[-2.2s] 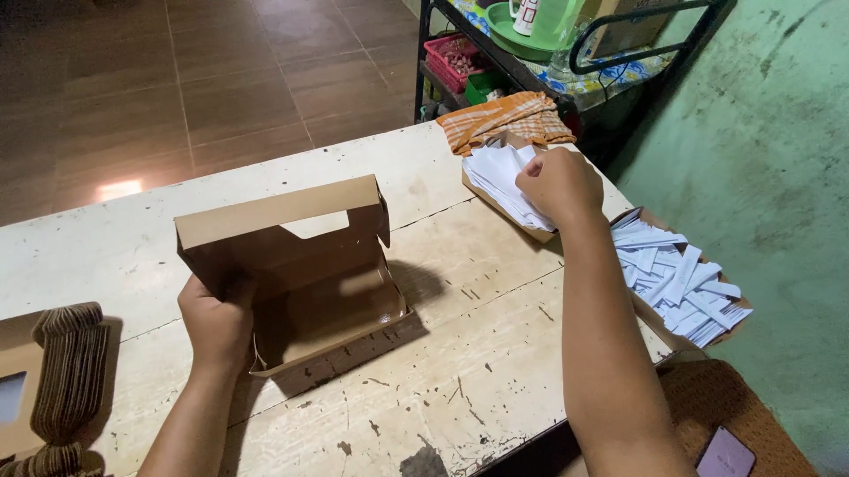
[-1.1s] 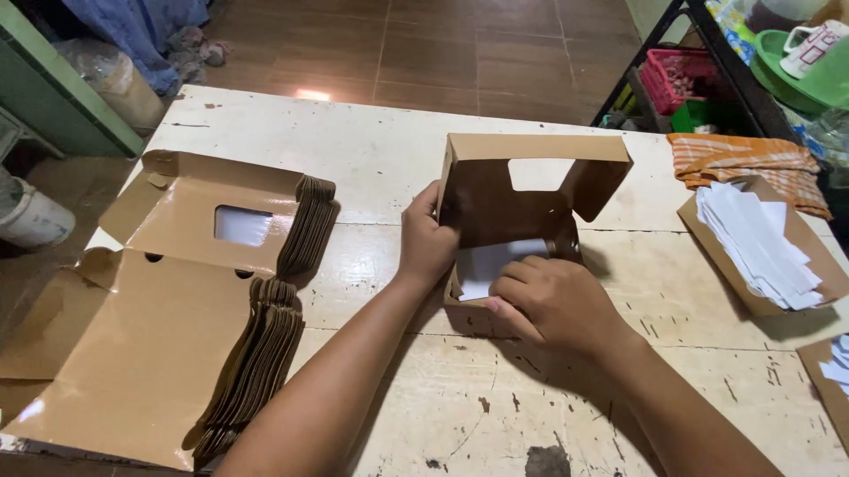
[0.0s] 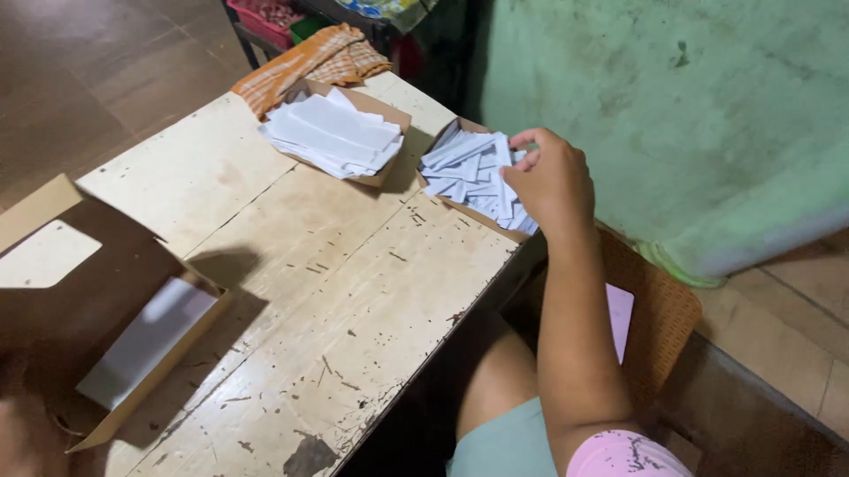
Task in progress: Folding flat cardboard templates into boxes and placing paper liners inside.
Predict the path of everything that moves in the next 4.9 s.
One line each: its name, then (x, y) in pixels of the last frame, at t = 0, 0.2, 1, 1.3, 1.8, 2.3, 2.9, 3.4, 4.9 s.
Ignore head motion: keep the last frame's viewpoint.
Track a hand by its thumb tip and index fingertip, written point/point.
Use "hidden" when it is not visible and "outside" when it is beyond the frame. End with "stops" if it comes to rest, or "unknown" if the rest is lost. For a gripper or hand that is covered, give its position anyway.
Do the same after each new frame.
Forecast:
brown cardboard box with window: (100, 311) (101, 311) (107, 308) (107, 296) (133, 286) (117, 280) (140, 282) (140, 278) (156, 272)
small white paper strip: (504, 162) (507, 167) (55, 321) (117, 320) hidden hidden hidden hidden hidden
right hand: (504, 173)/(512, 151) (512, 169)/(514, 159) (111, 298)/(97, 295) (134, 323)/(160, 297) (205, 304)/(174, 211) (180, 297)/(142, 225) (183, 325)/(111, 278) (175, 326)/(106, 270) (151, 334)/(110, 280)

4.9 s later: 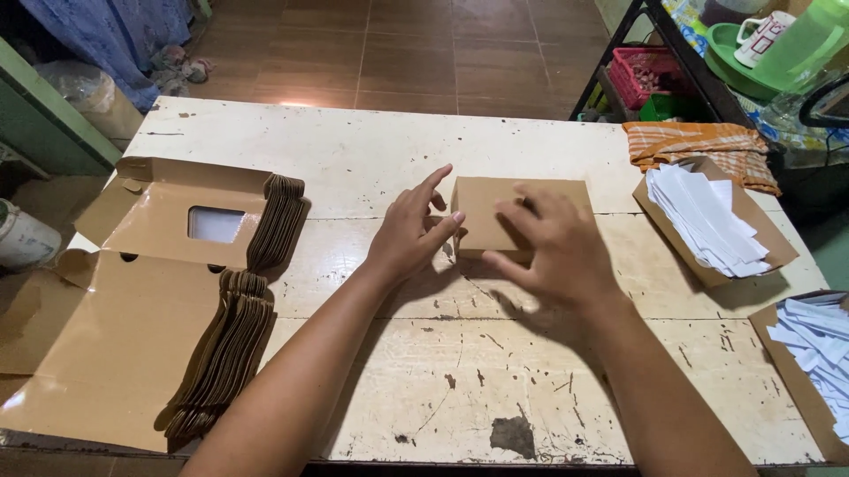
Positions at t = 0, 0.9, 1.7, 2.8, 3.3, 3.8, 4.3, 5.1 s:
brown cardboard box with window: (517, 216) (489, 240) (494, 244) (322, 125) stops
flat cardboard box template: (146, 285) (146, 285) (146, 285) (146, 285) (146, 285) (146, 285) (146, 285) (144, 303)
left hand: (461, 220)/(450, 170) (439, 232)/(447, 201) (418, 193)/(436, 193) (429, 215)/(428, 229) (425, 209)/(441, 204) (453, 247)/(466, 240) (217, 174)/(231, 152) (211, 186)/(219, 187)
right hand: (494, 254)/(503, 202) (529, 225)/(549, 203) (513, 314)/(506, 199) (307, 154)/(295, 86) (457, 225)/(457, 190) (476, 219)/(473, 201) (476, 218)/(472, 207) (470, 223)/(467, 211)

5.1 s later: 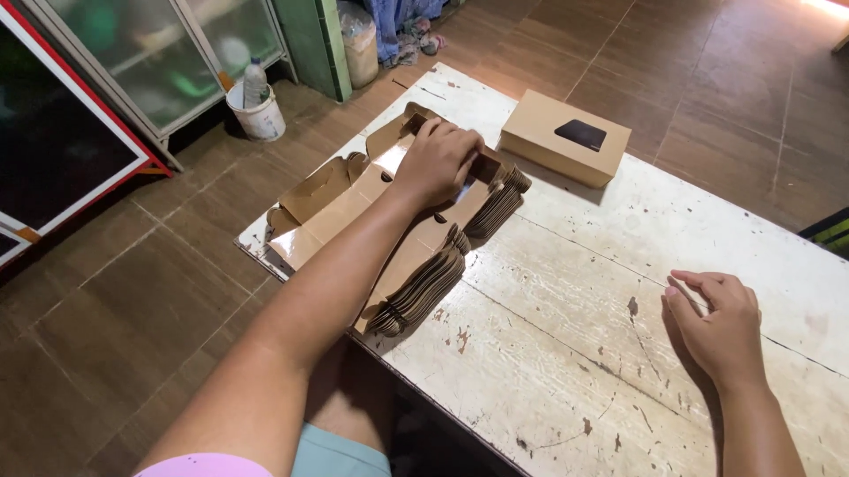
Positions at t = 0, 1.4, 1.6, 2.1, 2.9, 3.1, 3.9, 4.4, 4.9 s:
flat cardboard box template: (385, 212) (714, 373) (694, 375) (673, 359) (680, 356) (680, 355) (675, 348) (682, 353) (685, 356)
left hand: (473, 150)/(476, 153) (606, 190)/(712, 147) (600, 250)/(642, 215) (687, 450)/(763, 364) (712, 434)/(736, 357) (727, 417)/(740, 349) (729, 385)/(735, 343) (715, 352)/(745, 342) (687, 319)/(694, 269)
right hand: (671, 290)/(669, 278) outside outside/(842, 330) (810, 364)/(790, 346) (841, 369)/(842, 342) (811, 383)/(818, 379) (794, 410)/(788, 388) (834, 399)/(812, 369) (843, 391)/(820, 353)

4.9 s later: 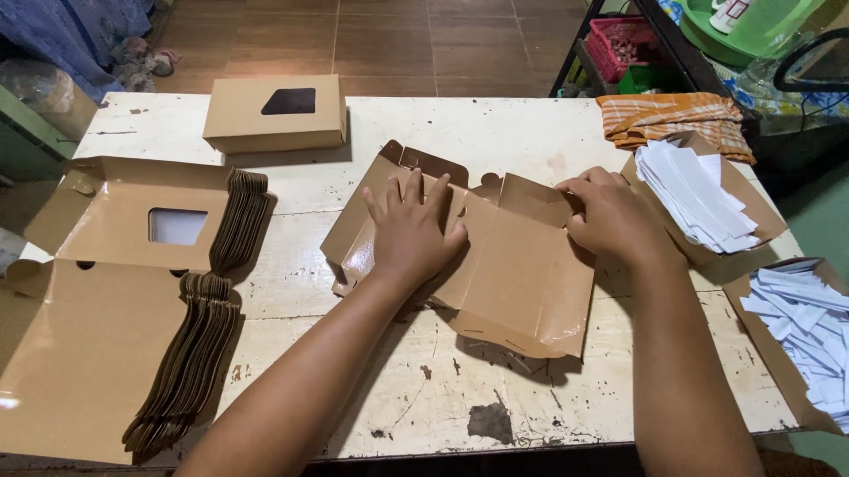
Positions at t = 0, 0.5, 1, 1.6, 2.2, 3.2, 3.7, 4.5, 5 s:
flat cardboard box template: (475, 258) (469, 261) (468, 261) (473, 263) (476, 260) (475, 270) (480, 278) (477, 302) (476, 306)
left hand: (459, 227)/(444, 180) (461, 226)/(453, 194) (462, 226)/(459, 194) (467, 226)/(445, 186) (476, 235)/(454, 188) (468, 232)/(457, 194) (466, 227)/(464, 198) (481, 248)/(490, 220) (480, 253)/(491, 226)
right hand: (581, 214)/(559, 193) (549, 225)/(543, 232) (517, 249)/(525, 251) (541, 222)/(537, 209) (534, 218)/(528, 211) (498, 233)/(513, 230) (538, 202)/(540, 209) (501, 236)/(519, 219) (500, 240)/(513, 216)

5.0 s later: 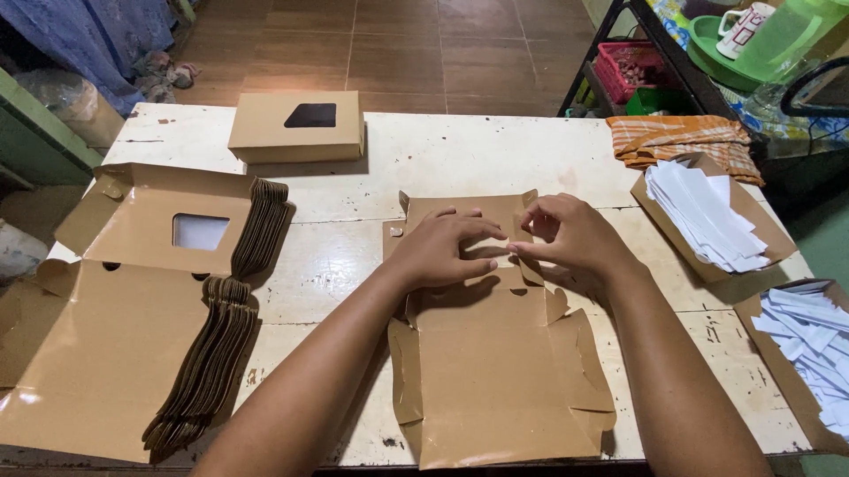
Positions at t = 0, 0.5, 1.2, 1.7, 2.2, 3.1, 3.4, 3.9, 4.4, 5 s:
flat cardboard box template: (488, 318) (502, 318) (514, 325) (518, 327) (516, 326) (516, 330) stops
left hand: (494, 266)/(505, 240) (479, 237)/(486, 228) (486, 255)/(498, 247) (491, 261)/(503, 252) (490, 233)/(485, 213) (475, 227)/(487, 196) (456, 214)/(460, 191) (449, 218)/(454, 214) (458, 228)/(460, 231) (455, 215)/(460, 207)
right hand: (513, 254)/(525, 231) (552, 231)/(548, 224) (541, 222)/(545, 213) (541, 218)/(540, 209) (570, 215)/(575, 198) (526, 239)/(525, 211) (526, 238)/(525, 207) (529, 237)/(529, 219) (519, 258)/(522, 255) (538, 232)/(528, 214)

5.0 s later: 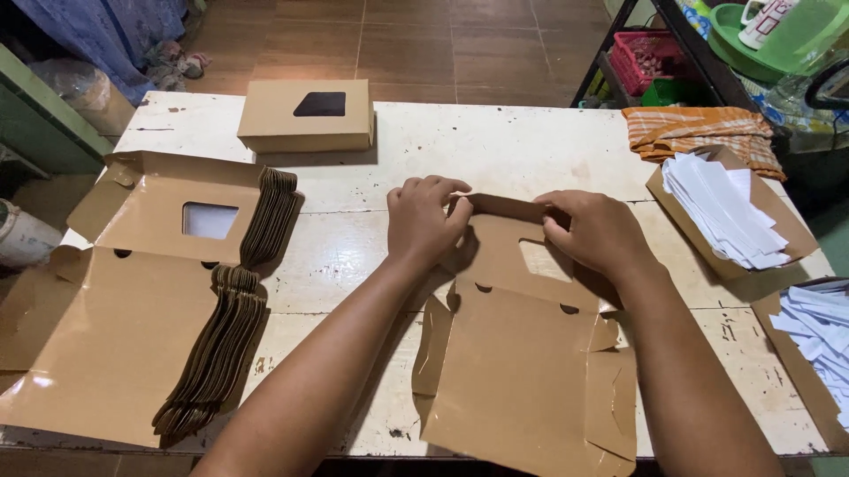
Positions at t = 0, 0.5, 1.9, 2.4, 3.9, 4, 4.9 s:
flat cardboard box template: (520, 325) (524, 309) (533, 318) (522, 308) (514, 286) stops
left hand: (463, 205)/(469, 197) (463, 209)/(476, 184) (484, 226)/(488, 197) (482, 231)/(478, 191) (492, 245)/(487, 237) (489, 239)/(487, 230) (482, 231)/(490, 176)
right hand: (548, 223)/(538, 205) (560, 206)/(558, 186) (504, 286)/(504, 242) (492, 301)/(492, 225) (493, 266)/(509, 215) (498, 270)/(516, 238) (499, 263)/(495, 231)

